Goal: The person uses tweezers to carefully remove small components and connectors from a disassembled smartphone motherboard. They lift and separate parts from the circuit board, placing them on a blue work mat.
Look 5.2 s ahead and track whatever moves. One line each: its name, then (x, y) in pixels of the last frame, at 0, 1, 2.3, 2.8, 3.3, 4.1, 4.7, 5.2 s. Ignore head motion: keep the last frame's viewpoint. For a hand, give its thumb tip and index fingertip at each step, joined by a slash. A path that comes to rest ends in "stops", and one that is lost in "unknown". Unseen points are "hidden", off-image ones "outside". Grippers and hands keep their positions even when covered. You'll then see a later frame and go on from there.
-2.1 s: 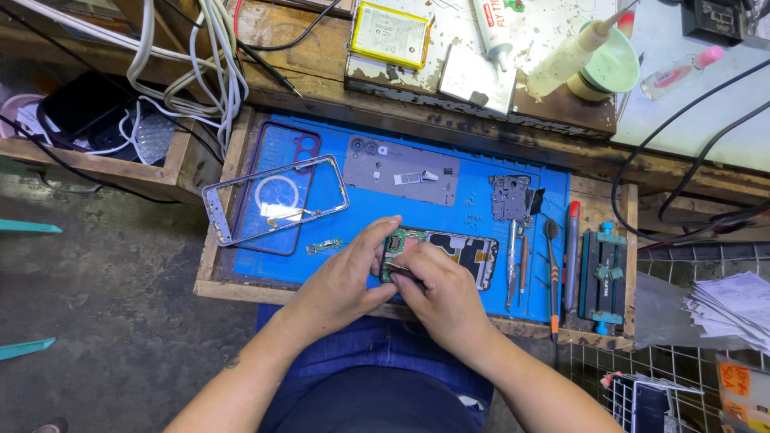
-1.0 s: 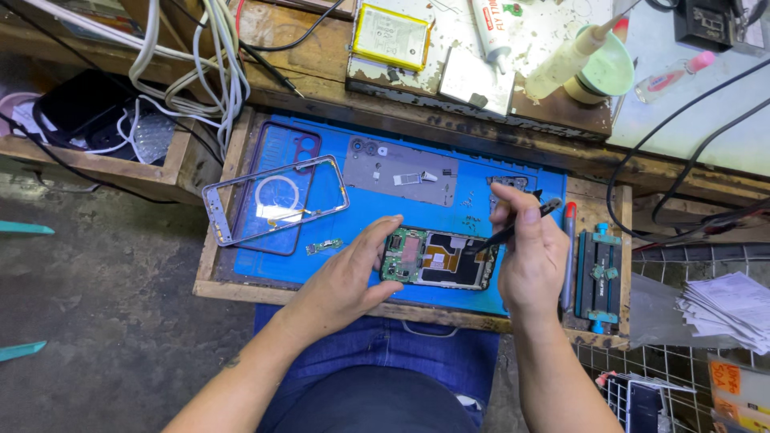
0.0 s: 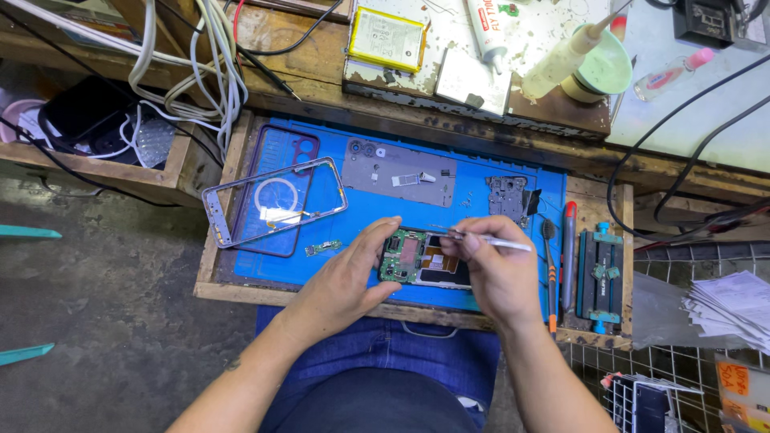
black metal tweezers: (487, 239) (475, 226) (468, 235) (457, 219) (456, 207) (474, 265) (476, 251) (472, 242)
right hand: (468, 238)/(471, 228) (472, 224)/(469, 223) (457, 235)/(458, 227) (447, 229)/(441, 220) (450, 223)/(444, 213) (459, 274)/(451, 268) (461, 264)/(450, 253) (458, 255)/(449, 247)

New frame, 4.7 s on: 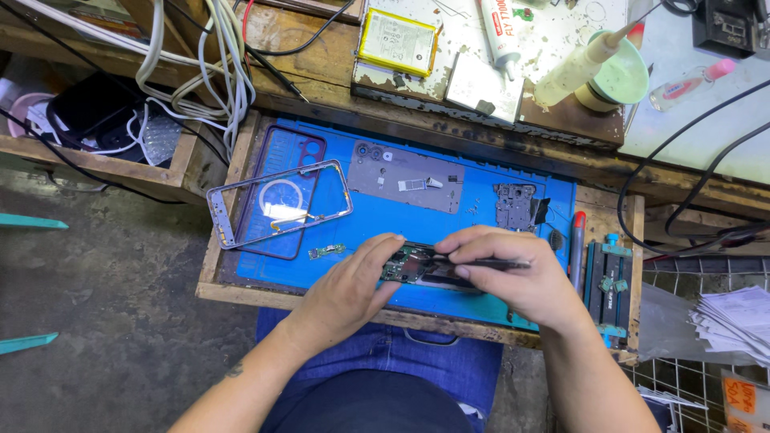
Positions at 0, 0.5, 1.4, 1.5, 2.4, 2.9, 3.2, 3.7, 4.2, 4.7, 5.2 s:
opened smartphone with green motherboard: (438, 267) (437, 265) (440, 263) (440, 263) (440, 264) (441, 265) (441, 265) (441, 266) (443, 267) (433, 256) (427, 252)
black metal tweezers: (481, 262) (476, 253) (478, 274) (476, 276) (458, 272) (474, 303) (473, 309) (474, 308) (489, 295) (529, 282) (495, 320)
left hand: (395, 290)/(396, 239) (397, 289)/(396, 233) (399, 293)/(395, 224) (398, 293)/(393, 223) (399, 293)/(392, 224) (400, 297)/(394, 225) (398, 298)/(395, 224) (399, 301)/(394, 227) (401, 298)/(396, 226) (388, 282)/(394, 211) (381, 269)/(392, 201)
right hand: (465, 275)/(455, 264) (462, 265)/(453, 257) (461, 277)/(461, 264) (461, 279)/(461, 264) (443, 275)/(445, 259) (457, 306)/(459, 291) (457, 311)/(460, 296) (457, 308)/(459, 295) (476, 289)/(471, 283) (528, 273)/(520, 274) (495, 327)/(485, 304)

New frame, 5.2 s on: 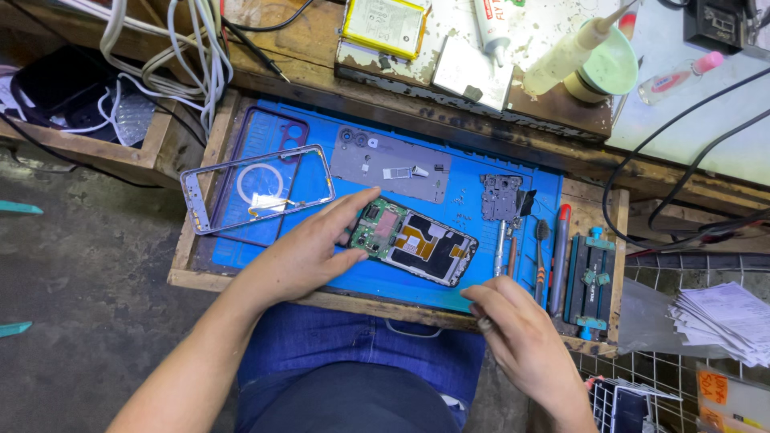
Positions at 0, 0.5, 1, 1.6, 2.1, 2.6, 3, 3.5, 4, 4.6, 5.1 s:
opened smartphone with green motherboard: (413, 242) (412, 251) (415, 252) stops
orange and black brush: (540, 271) (541, 275) (534, 281) (425, 304) (430, 304) (424, 290) (431, 282) (424, 281) (441, 282) (440, 280) (518, 282)
left hand: (365, 258)/(378, 189) (365, 281)/(370, 205) (369, 282)/(371, 207) (369, 287)/(368, 213) (370, 287)/(368, 214) (369, 284)/(370, 211) (371, 287)/(370, 214) stops
right hand: (479, 317)/(470, 294) (532, 288)/(552, 268) (536, 301)/(538, 276) (435, 330)/(419, 294) (440, 334)/(421, 298) (452, 315)/(418, 286) (456, 301)/(427, 277) (452, 300)/(418, 276) (460, 294)/(430, 274) (461, 294)/(429, 273) (526, 302)/(511, 275)

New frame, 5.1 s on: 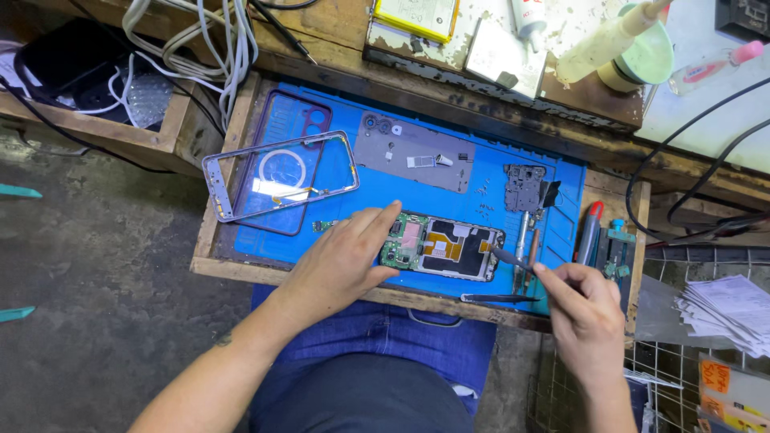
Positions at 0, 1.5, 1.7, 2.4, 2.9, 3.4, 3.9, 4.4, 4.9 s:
orange and black brush: (541, 273) (578, 257) (565, 260) stops
right hand: (546, 293)/(533, 265) (579, 279)/(580, 250) (560, 275)/(563, 252) (409, 275)/(400, 265) (402, 265)/(403, 262) (416, 273)/(406, 262) (410, 279)/(405, 269) (397, 264)/(390, 247) (391, 261)/(390, 250)

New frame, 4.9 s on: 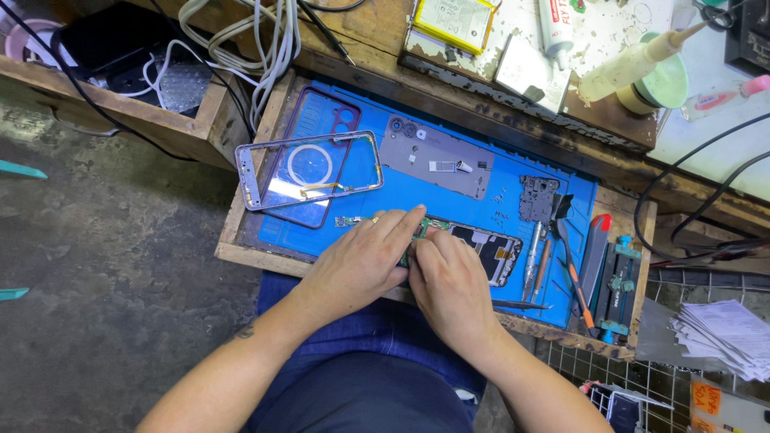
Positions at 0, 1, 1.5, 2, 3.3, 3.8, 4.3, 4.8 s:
opened smartphone with green motherboard: (461, 250) (449, 256) stops
right hand: (413, 263)/(415, 252) (451, 210)/(454, 206) (476, 207)/(476, 195) (454, 249)/(454, 232) (422, 250)/(413, 232) (410, 260)/(410, 246) stops

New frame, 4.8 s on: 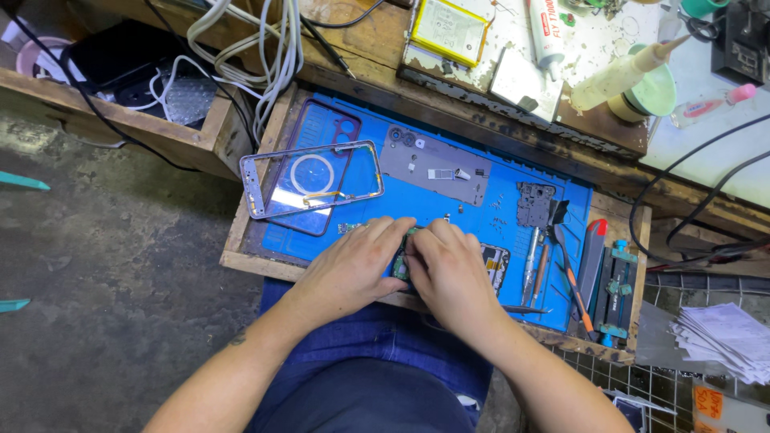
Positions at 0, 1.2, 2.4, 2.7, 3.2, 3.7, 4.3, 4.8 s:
opened smartphone with green motherboard: (450, 261) (449, 260) (451, 266) (448, 264) (451, 265) (452, 265) (426, 282) (413, 285)
left hand: (398, 286)/(408, 221) (400, 287)/(408, 222) (401, 292)/(409, 222) (403, 290)/(410, 220) (403, 290)/(411, 221) (401, 292)/(412, 222) (385, 324)/(375, 255) (382, 358)/(371, 287)
right hand: (409, 260)/(412, 252) (422, 255)/(427, 257) (421, 201)/(427, 196) (456, 207)/(457, 199) (432, 272)/(420, 255) (514, 245)/(521, 230) (572, 275)/(579, 267) (540, 287)/(550, 275)

